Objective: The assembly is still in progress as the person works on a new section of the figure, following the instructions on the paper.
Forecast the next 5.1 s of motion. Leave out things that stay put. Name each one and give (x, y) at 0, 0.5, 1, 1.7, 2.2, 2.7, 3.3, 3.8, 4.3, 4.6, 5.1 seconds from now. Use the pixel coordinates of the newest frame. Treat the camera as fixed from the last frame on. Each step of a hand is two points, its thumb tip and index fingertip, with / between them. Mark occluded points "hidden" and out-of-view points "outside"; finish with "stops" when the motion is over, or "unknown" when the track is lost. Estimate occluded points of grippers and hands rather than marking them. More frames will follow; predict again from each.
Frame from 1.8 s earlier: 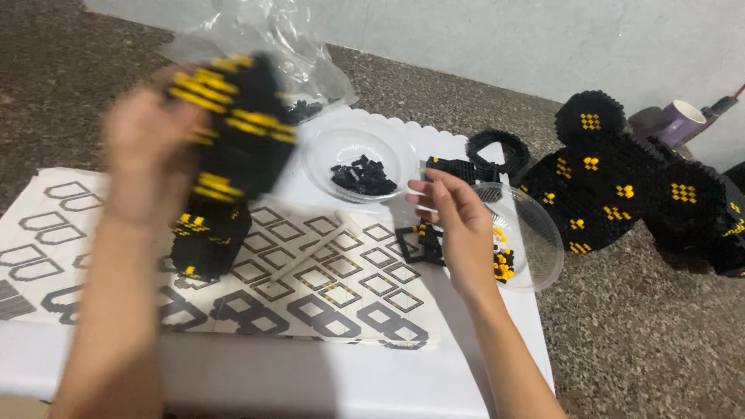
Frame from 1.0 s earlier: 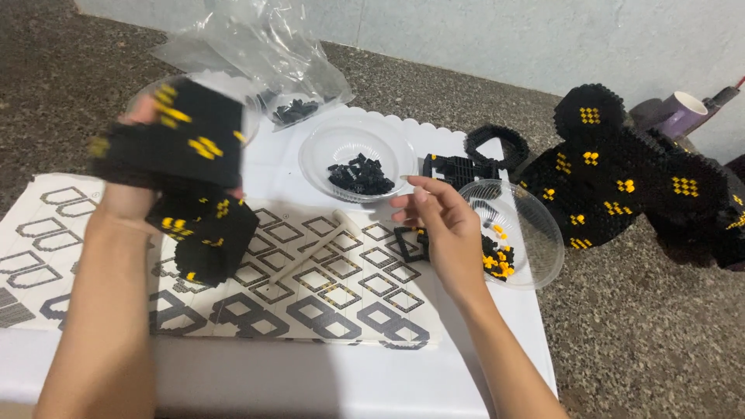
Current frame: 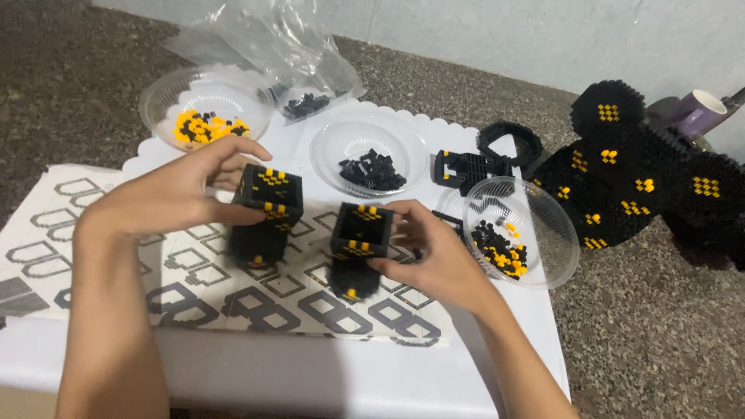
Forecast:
black and yellow brick leg section: (264, 216) (240, 208) stops
square black brick frame with yellow marks: hidden hidden (428, 236) (418, 245) (415, 242) (398, 234) (389, 244) stops
square black brick frame with yellow marks: hidden hidden hidden hidden hidden hidden (432, 238) (431, 238) (427, 246) (426, 253) (430, 239)
left hand: (262, 218)/(272, 166) (367, 249)/(377, 197) (366, 257)/(375, 209) (366, 257)/(375, 208) (367, 258)/(376, 207) (384, 261)/(390, 217) stops
right hand: (373, 268)/(373, 221) (395, 234)/(387, 191) (442, 245)/(425, 216) (415, 239)/(398, 224) (416, 228)/(406, 214) (411, 219)/(417, 216) (441, 247)/(422, 222) (473, 219)/(449, 205) (447, 244)/(429, 215) (442, 239)/(424, 223) (446, 220)/(430, 217)

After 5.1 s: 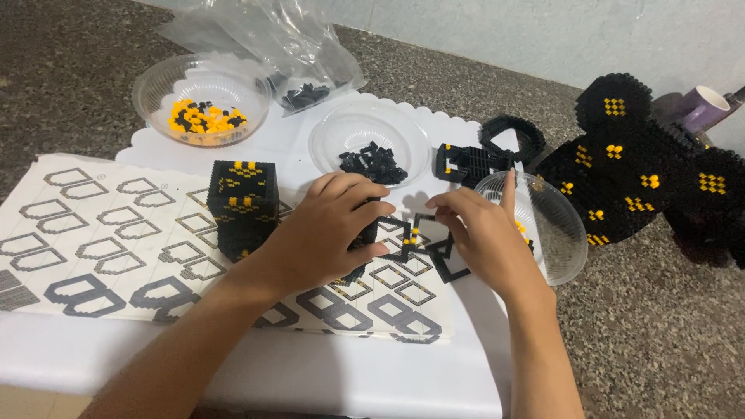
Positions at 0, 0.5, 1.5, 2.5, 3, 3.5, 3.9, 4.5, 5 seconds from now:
black and yellow brick leg section: (361, 242) (361, 242) (361, 242) (361, 242) (361, 242) (361, 242) (361, 242) (361, 242) (343, 237)
square black brick frame with yellow marks: (393, 239) (393, 239) (393, 239) (387, 247) (452, 177) (435, 175) (407, 194) (376, 193) (350, 204)
square black brick frame with yellow marks: (432, 235) (431, 208) (403, 207) (398, 193) (415, 214) (403, 239) stops
left hand: (384, 253)/(387, 216) (377, 248)/(386, 210) (392, 226)/(390, 211) (381, 218)/(382, 202) (398, 239)/(396, 220) (400, 251)/(404, 234) (407, 230)/(403, 166) (361, 229)/(367, 163) (339, 234)/(356, 182)
right hand: (448, 216)/(432, 213) (450, 196)/(442, 186) (443, 192)/(435, 179) (400, 234)/(398, 211) (481, 179)/(482, 159) (459, 188)/(461, 170) (434, 207)/(434, 189) (413, 210)/(402, 186) (369, 242)/(371, 183)

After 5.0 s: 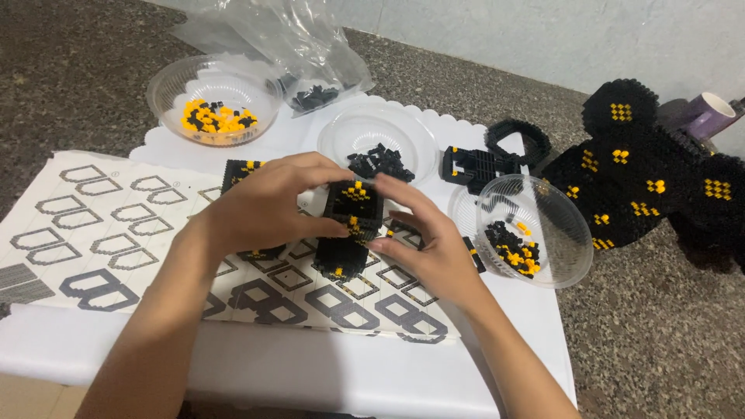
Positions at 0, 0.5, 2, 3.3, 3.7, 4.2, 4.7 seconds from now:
black and yellow brick leg section: (347, 235) (346, 232) (370, 230) (371, 231) (369, 231) (360, 232) (389, 215)
small white mallet: hidden hidden (370, 159) (368, 185) (373, 195) (372, 196) (375, 169)
left hand: (342, 233)/(359, 182) (342, 231)/(357, 180) (323, 179)/(345, 165) (311, 183)/(328, 186) (323, 196)/(346, 187) (323, 189)/(347, 191) (326, 181)/(339, 183)
right hand: (371, 241)/(375, 183) (368, 244)/(371, 193) (393, 242)/(390, 199) (392, 243)/(390, 201) (387, 241)/(396, 179) (361, 266)/(374, 176) (368, 237)/(408, 176)

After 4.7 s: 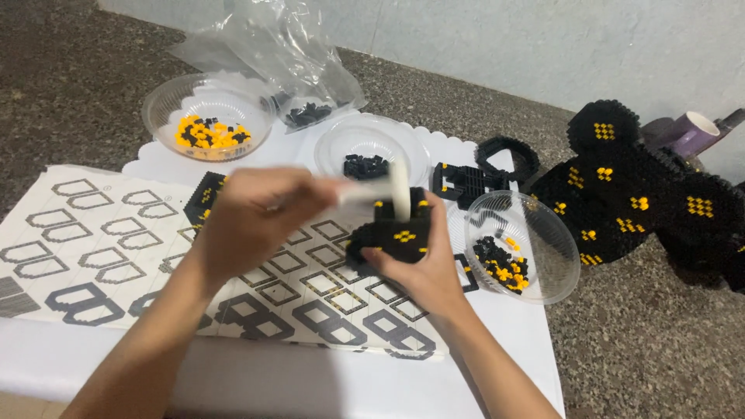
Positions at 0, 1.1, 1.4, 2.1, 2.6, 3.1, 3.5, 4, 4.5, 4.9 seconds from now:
black and yellow brick leg section: (391, 233) (396, 227) (405, 222) (420, 210) (414, 211) (404, 212) (398, 223) (379, 226) (408, 212) (420, 209)
small white mallet: (378, 190) (367, 171) (384, 199) (378, 213) (373, 197) (349, 193) (383, 216) (316, 187) (308, 181) (312, 164)
left hand: (331, 202)/(344, 203) (334, 202)/(348, 171) (354, 228)/(366, 199) (363, 234)/(370, 246) (362, 229)/(377, 252) (353, 231)/(370, 241) (364, 241)/(369, 271) (376, 250)/(368, 206) (353, 225)/(369, 210) (315, 201)/(348, 222)
right hand: (370, 255)/(409, 194) (368, 245)/(416, 193) (372, 236)/(439, 185) (396, 227)/(443, 174) (398, 227)/(439, 174) (400, 236)/(424, 179) (397, 249)/(417, 184) (358, 244)/(405, 193) (450, 194)/(415, 191) (459, 190)/(426, 200)

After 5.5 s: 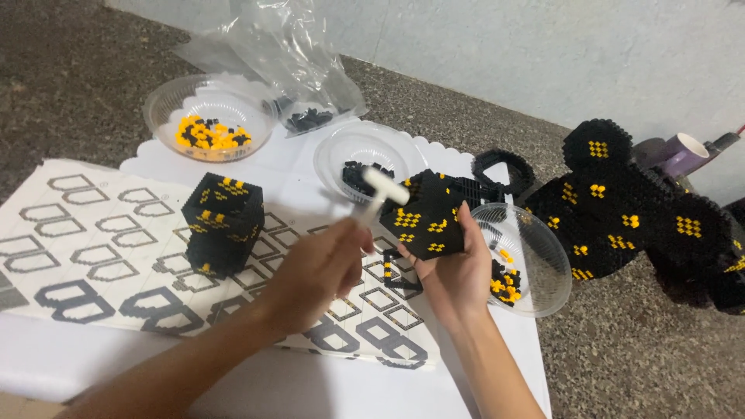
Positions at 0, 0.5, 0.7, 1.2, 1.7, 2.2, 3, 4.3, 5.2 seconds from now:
black and yellow brick leg section: (424, 215) (430, 215) (436, 215) (441, 221) (377, 240) (370, 256) (417, 251) (379, 245) (366, 278)
small white mallet: (376, 203) (354, 183) (366, 188) (351, 180) (340, 178) (340, 179) (354, 176) hidden (285, 215)
left hand: (354, 231)/(372, 268) (338, 215)/(364, 269) (348, 218)/(369, 263) (331, 212)/(344, 257) (383, 270)/(370, 197) (364, 229)/(353, 230) (323, 197)/(341, 249) (382, 247)/(369, 197) (376, 281)/(385, 224)
right hand: (464, 201)/(434, 206) (469, 205)/(447, 186) (467, 214)/(448, 190) (460, 200)/(423, 204) (382, 243)/(355, 246) (353, 291)/(385, 206) (422, 249)/(411, 208) (389, 243)/(384, 213) (422, 219)/(414, 201)

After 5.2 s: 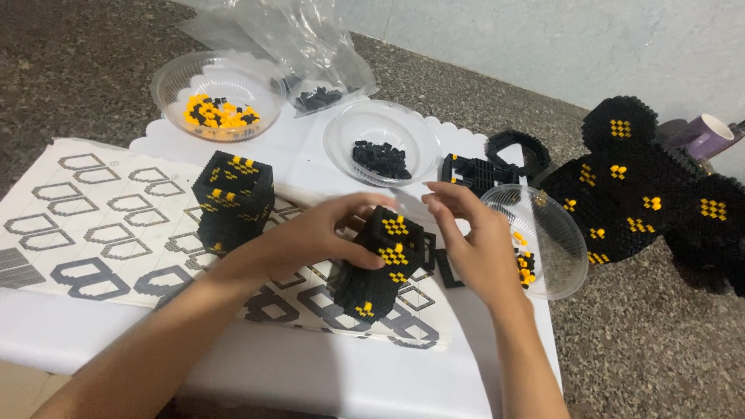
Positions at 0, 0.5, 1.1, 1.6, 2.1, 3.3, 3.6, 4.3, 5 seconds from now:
black and yellow brick leg section: (377, 263) (371, 247) (370, 246) (363, 244) (362, 242) (365, 247) stops
square black brick frame with one yellow mark: (449, 269) (449, 269) hidden hidden (453, 266) (451, 217) (435, 217) (404, 204) (401, 194)
left hand: (388, 267)/(397, 208) (368, 267)/(387, 208) (370, 262)/(388, 205) (363, 263)/(384, 205) (359, 260)/(380, 202) (364, 265)/(377, 200) (398, 251)/(397, 174) (386, 231)/(397, 168) (384, 220)/(386, 159)
right hand: (435, 202)/(427, 184) (463, 249)/(444, 212) (434, 254)/(414, 231) (426, 243)/(415, 218) (468, 260)/(440, 232) (464, 203)/(479, 178) (442, 200)/(456, 180) (437, 197)/(420, 182) (426, 219)/(414, 202)

